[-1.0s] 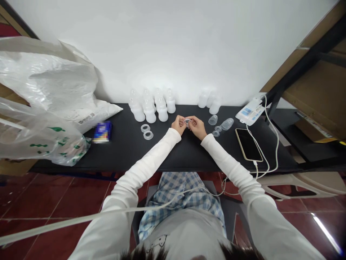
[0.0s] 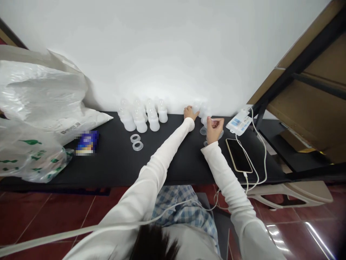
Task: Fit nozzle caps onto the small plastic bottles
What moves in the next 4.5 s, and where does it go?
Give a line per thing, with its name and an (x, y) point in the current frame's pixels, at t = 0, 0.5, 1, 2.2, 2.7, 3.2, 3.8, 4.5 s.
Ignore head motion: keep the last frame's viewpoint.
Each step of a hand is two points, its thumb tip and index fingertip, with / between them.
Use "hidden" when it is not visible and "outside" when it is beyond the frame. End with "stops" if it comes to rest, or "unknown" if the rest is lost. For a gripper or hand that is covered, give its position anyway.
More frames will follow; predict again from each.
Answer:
small white plastic bottle: (196, 109) (182, 126) (173, 135) (174, 128) (176, 132) (178, 135) (178, 129) hidden
nozzle with screw collar: (214, 123) (195, 122) (186, 130) (186, 124) (187, 130) (190, 133) (188, 124) hidden
clear plastic dome cap: (204, 131) hidden hidden hidden (195, 128) (193, 133) (191, 123) hidden
left hand: (199, 112)/(193, 107) (185, 130)/(182, 122) (174, 124)/(178, 137) (177, 129)/(173, 124) (173, 124)/(172, 130) (180, 132)/(177, 132) (181, 135)/(175, 124) (141, 138)/(134, 133)
right hand: (209, 116)/(212, 119) (197, 122)/(198, 120) (189, 132)/(188, 128) (201, 124)/(202, 124) (202, 122)/(198, 123) (195, 124)/(192, 128) (187, 118)/(189, 122) unknown

